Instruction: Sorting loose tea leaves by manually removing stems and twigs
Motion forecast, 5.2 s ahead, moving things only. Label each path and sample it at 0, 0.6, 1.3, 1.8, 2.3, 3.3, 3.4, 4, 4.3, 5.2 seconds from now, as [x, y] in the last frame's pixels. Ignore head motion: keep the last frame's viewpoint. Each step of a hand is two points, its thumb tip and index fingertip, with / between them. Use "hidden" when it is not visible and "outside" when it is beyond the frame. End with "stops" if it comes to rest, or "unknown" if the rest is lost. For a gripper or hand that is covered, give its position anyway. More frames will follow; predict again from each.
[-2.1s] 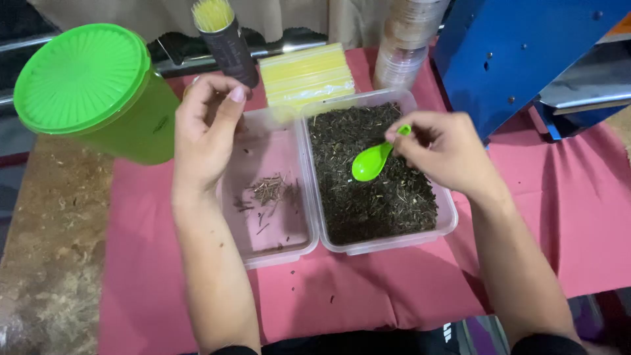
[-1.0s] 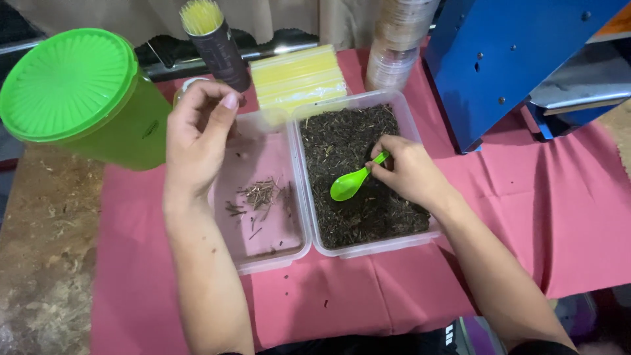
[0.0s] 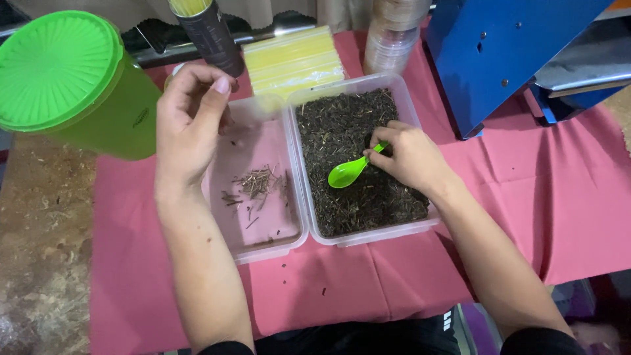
green plastic spoon: [356, 167] [347, 172] stops
left hand: [225, 80]/[227, 89] [235, 83]/[238, 86] [231, 81]/[232, 88] [227, 81]/[228, 87] [236, 86]/[239, 90] [309, 131]/[304, 130] [308, 129]/[303, 129] [301, 123]/[300, 127] [306, 128]/[302, 124] [303, 120]/[298, 126]
right hand: [367, 154]/[374, 149] [383, 147]/[381, 140] [346, 205]/[329, 202] [337, 207]/[335, 199] [341, 196]/[336, 197] [333, 110]/[331, 107] [327, 111]/[326, 107] [326, 118]/[325, 113] [331, 111]/[331, 108] [338, 110]/[341, 110]

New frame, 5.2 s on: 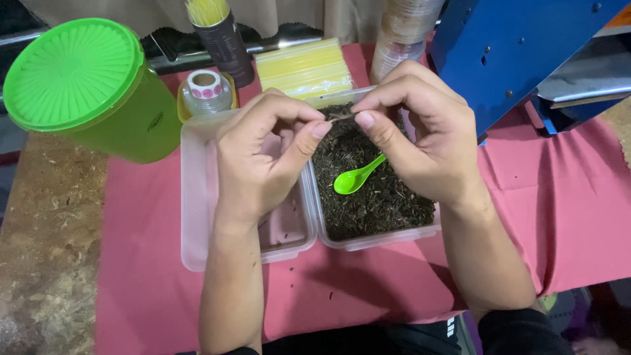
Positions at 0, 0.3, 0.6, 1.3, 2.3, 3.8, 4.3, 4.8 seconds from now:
thick dark tea twig: [339, 116] [345, 118] [348, 118] [350, 126] [349, 127] [415, 85] [410, 99] [363, 138]
left hand: [325, 120]/[320, 125] [323, 122]/[319, 119] [341, 139]/[327, 119] [340, 131]/[336, 126] [335, 125]/[332, 126] [306, 113]/[320, 112] [313, 118]/[324, 117] [349, 138]/[351, 137]
right hand: [358, 110]/[360, 111] [363, 109]/[364, 112] [366, 107]/[371, 116] [368, 106]/[371, 133] [350, 131]/[355, 119] [434, 83]/[426, 96] [425, 87]/[418, 118] [372, 121]/[381, 151]

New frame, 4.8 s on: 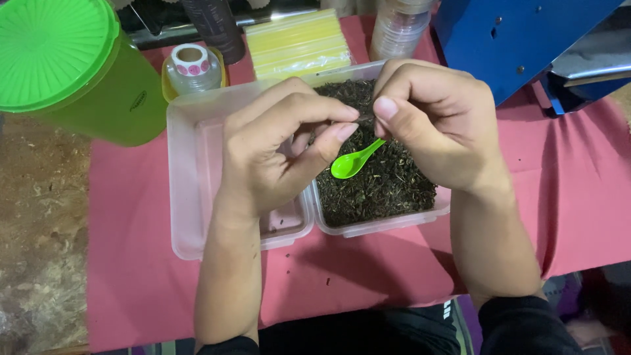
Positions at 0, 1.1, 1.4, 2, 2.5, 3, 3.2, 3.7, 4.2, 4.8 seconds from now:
thick dark tea twig: [365, 117] [351, 105] [309, 83] [292, 89] [291, 113] [332, 114] [340, 110] hidden hidden hidden
left hand: [349, 118]/[353, 116] [332, 114]/[327, 108] [290, 90]/[282, 88] [260, 84]/[269, 88] [262, 78]/[273, 100] [310, 91]/[303, 110] [319, 92]/[311, 108] [298, 76]/[288, 101] [290, 73]/[284, 99] [285, 70]/[276, 96]
right hand: [376, 98]/[385, 132] [390, 83]/[385, 122] [458, 44]/[430, 98] [451, 47]/[429, 100] [417, 67]/[414, 100] [344, 132]/[355, 105] [348, 118]/[357, 114] [399, 120]/[393, 123] [406, 124]/[406, 127] [406, 121]/[410, 126]

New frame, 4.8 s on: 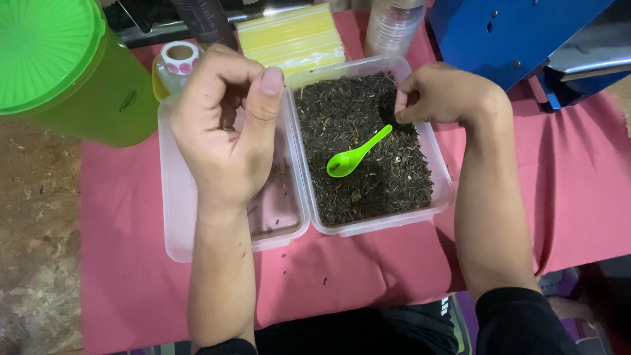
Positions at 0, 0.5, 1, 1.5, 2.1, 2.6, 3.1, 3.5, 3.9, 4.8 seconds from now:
thin light brown tea stem: hidden hidden hidden hidden hidden [398, 158] [352, 106] [336, 101] [335, 100] [346, 87]
left hand: [274, 69]/[266, 96] [275, 70]/[267, 96] [270, 68]/[261, 95] [265, 68]/[260, 95] [272, 68]/[266, 95] [279, 72]/[272, 101] [333, 134]/[334, 113] [316, 107]/[319, 114] [313, 106]/[315, 116] [295, 88]/[281, 101]
right hand: [402, 118]/[406, 123] [405, 114]/[408, 121] [405, 167]/[391, 163] [403, 177]/[392, 172] [396, 182]/[392, 179] [402, 163]/[400, 160] [361, 99]/[368, 91] [344, 98]/[351, 93] [349, 91]/[355, 88] [367, 75]/[360, 83]

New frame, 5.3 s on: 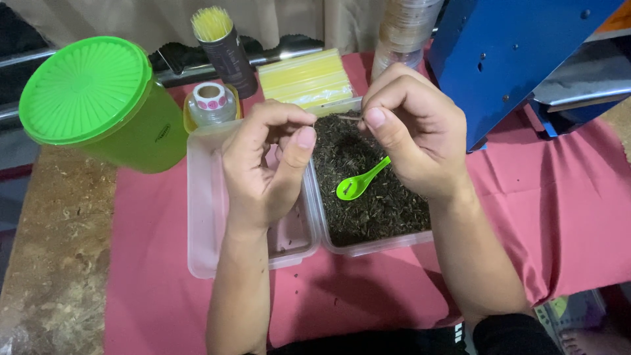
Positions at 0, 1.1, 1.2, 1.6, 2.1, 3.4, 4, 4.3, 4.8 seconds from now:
thin light brown tea stem: [349, 117] [327, 125] [327, 125] [331, 129] [331, 132] [360, 103] [405, 60] [406, 67] [359, 121]
left hand: [307, 131]/[310, 122] [315, 128]/[311, 128] [312, 127]/[311, 129] [315, 129]/[315, 139] [314, 130]/[312, 149] [310, 128]/[314, 146] [327, 132]/[318, 155] [329, 133]/[319, 156] [329, 140]/[325, 121]
right hand: [371, 107]/[369, 126] [419, 81]/[440, 82] [441, 69]/[463, 71] [440, 69]/[459, 71] [416, 81]/[432, 83] [371, 102]/[375, 105] [413, 72]/[401, 88] [414, 70]/[406, 100] [378, 108]/[374, 136]

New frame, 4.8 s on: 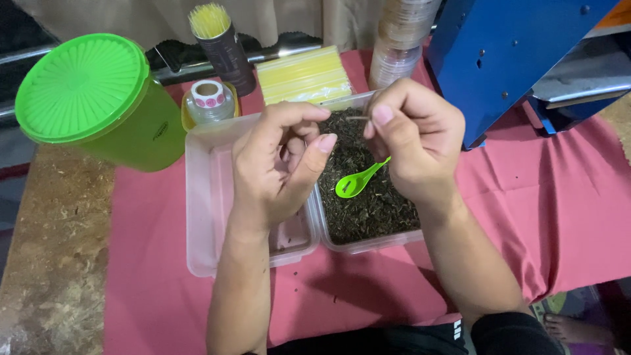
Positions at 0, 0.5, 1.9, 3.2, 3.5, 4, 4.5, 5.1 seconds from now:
thin light brown tea stem: [358, 117] [345, 128] [292, 115] hidden hidden hidden hidden hidden
left hand: [328, 137]/[324, 118] [328, 133]/[328, 132] [273, 116]/[289, 133] [312, 119]/[324, 139] [321, 123]/[330, 141] [333, 123]/[331, 137] stops
right hand: [377, 104]/[373, 132] [368, 106]/[372, 136] [349, 122]/[344, 109] [371, 168]/[366, 168] [402, 162]/[398, 163] [400, 151]/[398, 146] stops

